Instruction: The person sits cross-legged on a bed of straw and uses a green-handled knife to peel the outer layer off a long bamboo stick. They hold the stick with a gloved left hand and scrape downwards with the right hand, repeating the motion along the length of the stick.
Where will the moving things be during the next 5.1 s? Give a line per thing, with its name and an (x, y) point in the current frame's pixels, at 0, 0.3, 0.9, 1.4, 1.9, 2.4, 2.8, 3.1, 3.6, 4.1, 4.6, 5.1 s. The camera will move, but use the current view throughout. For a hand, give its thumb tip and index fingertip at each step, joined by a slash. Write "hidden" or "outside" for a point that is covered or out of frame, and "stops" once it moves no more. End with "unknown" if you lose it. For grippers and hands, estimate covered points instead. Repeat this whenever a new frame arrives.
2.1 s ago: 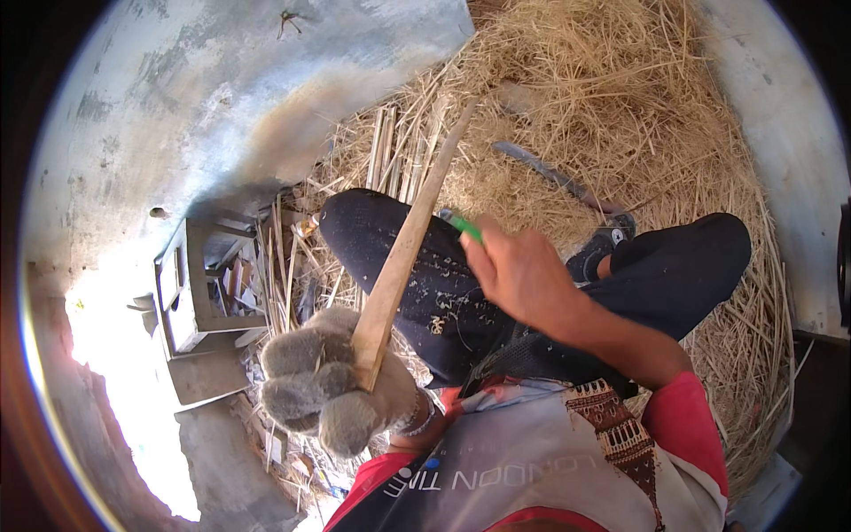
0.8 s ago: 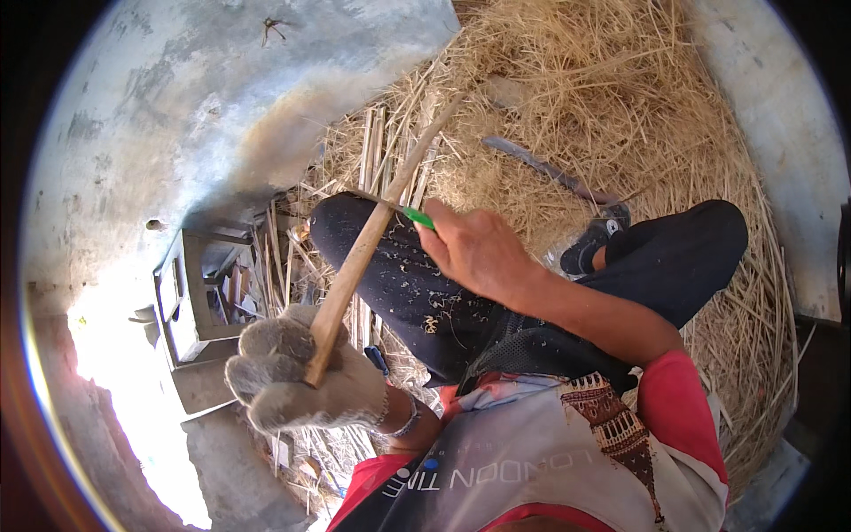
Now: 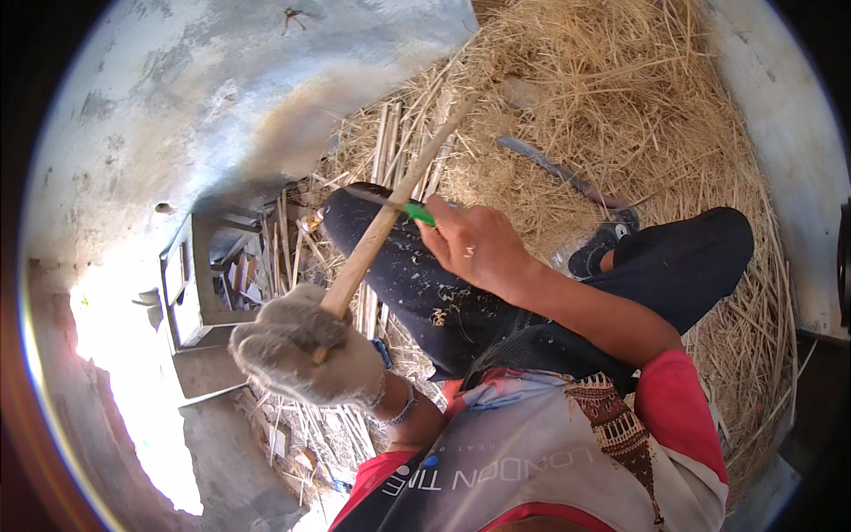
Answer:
long bamboo stick: (380, 227) (389, 236) (407, 226) (384, 209) (384, 216) (391, 216) (406, 220) (404, 231) (416, 217) (395, 226) (396, 215) (369, 223)
green-handled knife: (411, 210) (421, 225) (457, 169) (444, 156) (440, 156) (435, 221) (411, 293) (418, 273) (449, 207) (456, 177) (445, 185) (418, 187)
left hand: (255, 333)/(291, 339) (276, 347)/(314, 361) (287, 346)/(320, 352) (232, 321)/(277, 332) (240, 343)/(284, 346) (253, 349)/(306, 352) (327, 300)/(338, 339) (321, 325)/(343, 340) (329, 315)/(327, 331) (293, 313)/(317, 331) (271, 326)/(302, 328) (242, 319)/(283, 328)
right hand: (428, 223)/(443, 217) (436, 245)/(448, 232) (461, 189)/(471, 182) (447, 177)/(455, 170) (463, 162)/(466, 157) (447, 231)/(459, 226) (429, 287)/(449, 282) (432, 283)/(449, 277) (443, 231)/(455, 225) (451, 200)/(464, 197) (444, 193)/(452, 188) (429, 194)/(440, 191)

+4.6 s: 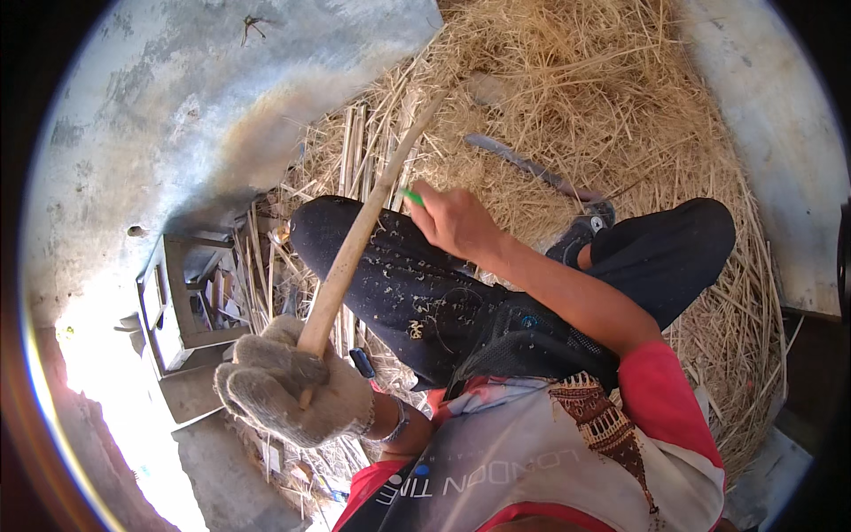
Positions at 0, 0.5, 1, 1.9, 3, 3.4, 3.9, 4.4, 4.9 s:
long bamboo stick: (356, 239) (329, 251) (326, 253) (355, 243) (375, 271) (400, 274) (395, 266) (388, 257) (370, 258)
green-handled knife: (410, 196) (382, 199) (413, 167) (404, 228) (440, 318) (423, 367) (434, 275) (436, 224) (389, 261)
left hand: (244, 367)/(275, 364) (215, 362)/(256, 366) (204, 359)/(242, 361) (267, 386)/(294, 392) (272, 396)/(288, 371) (292, 380)/(301, 372) (310, 355)/(315, 369) (319, 335)/(323, 368) (296, 319)/(311, 366)
right hand: (409, 204)/(417, 198) (394, 206)/(405, 201) (417, 185)/(420, 181) (405, 261)/(420, 253) (441, 335)/(444, 313) (445, 340)/(451, 327) (434, 305)/(454, 300) (432, 258)/(449, 251) (404, 256)/(420, 250)

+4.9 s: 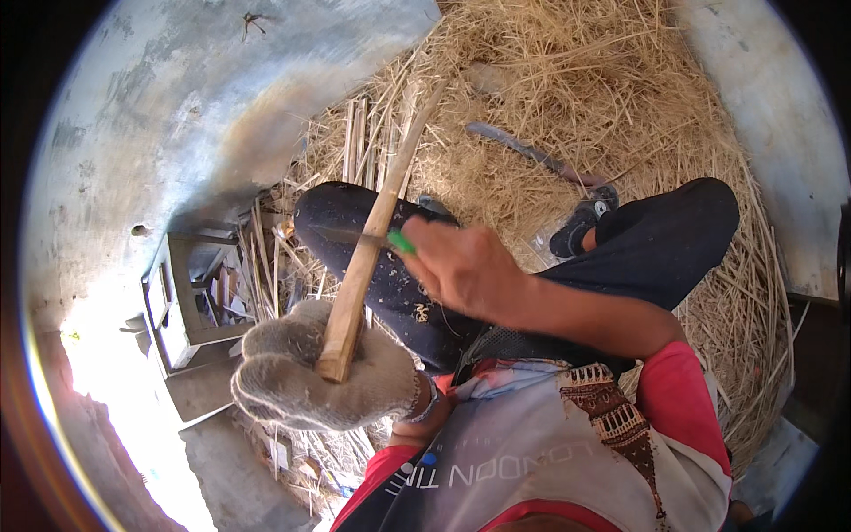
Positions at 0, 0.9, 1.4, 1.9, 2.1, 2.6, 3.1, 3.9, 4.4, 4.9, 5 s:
long bamboo stick: (376, 226) (363, 203) (384, 185) (382, 183) (367, 189) (342, 200) (346, 196) (375, 182) (346, 197) (333, 209) (331, 211)
green-handled knife: (395, 239) (464, 132) (442, 146) (490, 135) (409, 209) (408, 166) (390, 167) (435, 141) (365, 182) (380, 170) (376, 186)
left hand: (300, 290)/(315, 338) (267, 319)/(245, 339) (277, 393)/(320, 361) (271, 383)/(329, 368) (259, 369)/(305, 356) (203, 357)/(265, 342) (211, 364)/(274, 346) (228, 364)/(294, 350) (204, 352)/(258, 347) (199, 342)/(261, 340) (196, 345)/(260, 338)
right hand: (410, 233)/(426, 227) (459, 143)/(466, 145) (441, 165)/(444, 159) (488, 146)/(496, 142) (416, 214)/(431, 207) (402, 191)/(416, 186) (395, 182)/(406, 183) (425, 165)/(432, 163) (382, 193)/(387, 178) (391, 182)/(399, 178) (398, 178)/(404, 174)

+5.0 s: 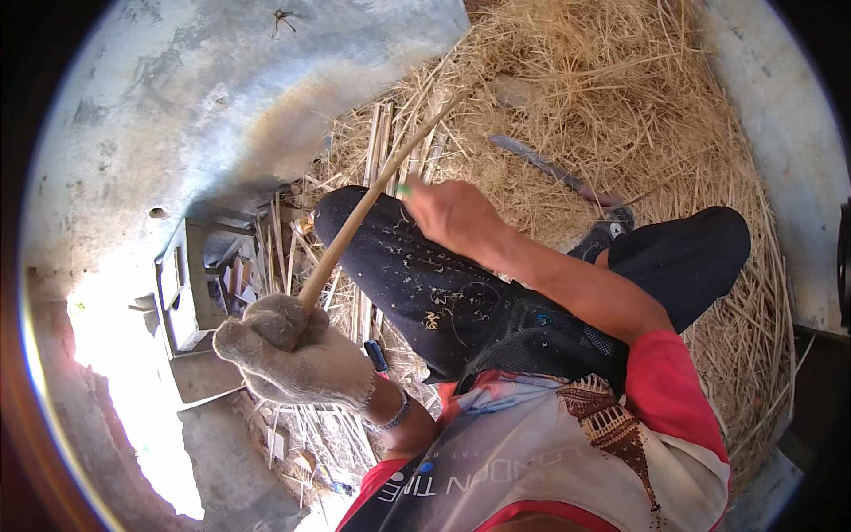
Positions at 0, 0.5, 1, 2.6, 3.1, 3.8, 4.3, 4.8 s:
long bamboo stick: (359, 213) (368, 200) (381, 188) (393, 188) (374, 212) (359, 213) (341, 228) (331, 227)
green-handled knife: (402, 189) (421, 155) (519, 145) (507, 152) (430, 196) (398, 195) (459, 166) (415, 202)
left hand: (215, 328)/(277, 328) (220, 327)/(275, 315) (216, 324)/(281, 336) (262, 325)/(303, 338) (239, 347)/(298, 342) (231, 336)/(282, 328) (242, 333)/(290, 324) (225, 335)/(278, 323)
right hand: (424, 183)/(430, 180) (426, 169)/(429, 155) (512, 149)/(515, 141) (510, 155)/(514, 145) (429, 217)/(445, 217) (404, 208)/(416, 202) (457, 178)/(465, 170) (419, 210)/(429, 205)

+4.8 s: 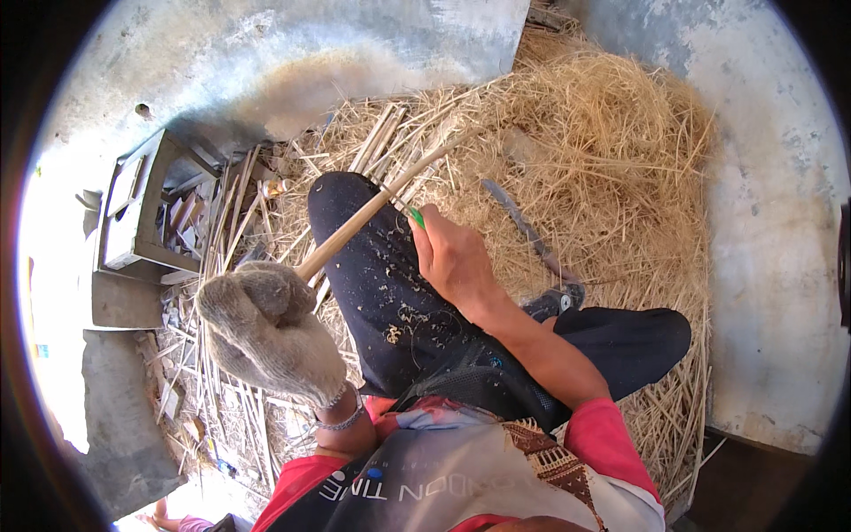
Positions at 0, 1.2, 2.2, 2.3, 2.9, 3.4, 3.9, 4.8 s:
long bamboo stick: (366, 213) (394, 221) (434, 226) (425, 222) (437, 226) (409, 228) (441, 241) (465, 239)
green-handled knife: (415, 215) (442, 231) (465, 238) (454, 246) (457, 219) (440, 208) (451, 203) (497, 184)
left hand: (200, 286)/(263, 293) (412, 396)/(379, 357) (445, 405)/(419, 381) (438, 383)/(407, 361) (439, 367)/(413, 362) (340, 301)/(354, 334) (400, 332)/(395, 336) (433, 361)/(409, 357)
right hand: (416, 225)/(427, 224) (432, 249)/(444, 250) (453, 247)/(463, 249) (446, 254)/(459, 257) (450, 231)/(462, 234) (435, 221)/(447, 221) (446, 215)/(456, 210) (494, 195)/(499, 192)

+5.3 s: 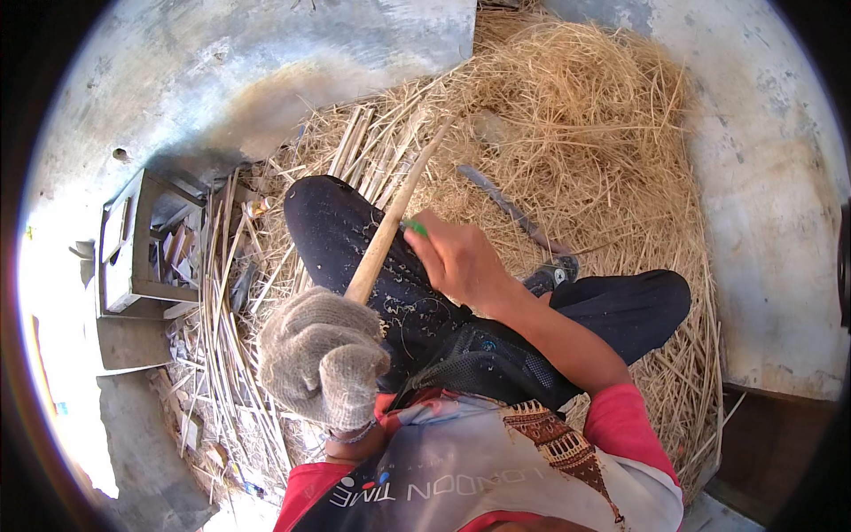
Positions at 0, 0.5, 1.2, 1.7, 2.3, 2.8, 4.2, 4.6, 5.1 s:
long bamboo stick: (392, 217) (385, 204) (365, 207) (358, 200) (374, 204) (374, 200) (396, 221) (393, 224) (401, 211)
green-handled knife: (412, 226) (422, 185) (414, 174) (444, 180) (414, 218) (417, 188) (418, 244) (422, 217) (437, 186)
left hand: (355, 359)/(373, 349) (277, 350)/(325, 346) (239, 329)/(301, 347) (232, 331)/(297, 347) (260, 345)/(331, 353) (259, 344)/(320, 355) (403, 419)/(378, 385) (397, 412)/(371, 381) (408, 416)/(372, 367)
right hand: (411, 236)/(419, 224) (418, 197)/(427, 199) (417, 184)/(421, 185) (441, 189)/(449, 189) (407, 233)/(420, 227) (417, 196)/(427, 194) (421, 246)/(429, 240) (422, 223)/(435, 219) (434, 192)/(443, 190)

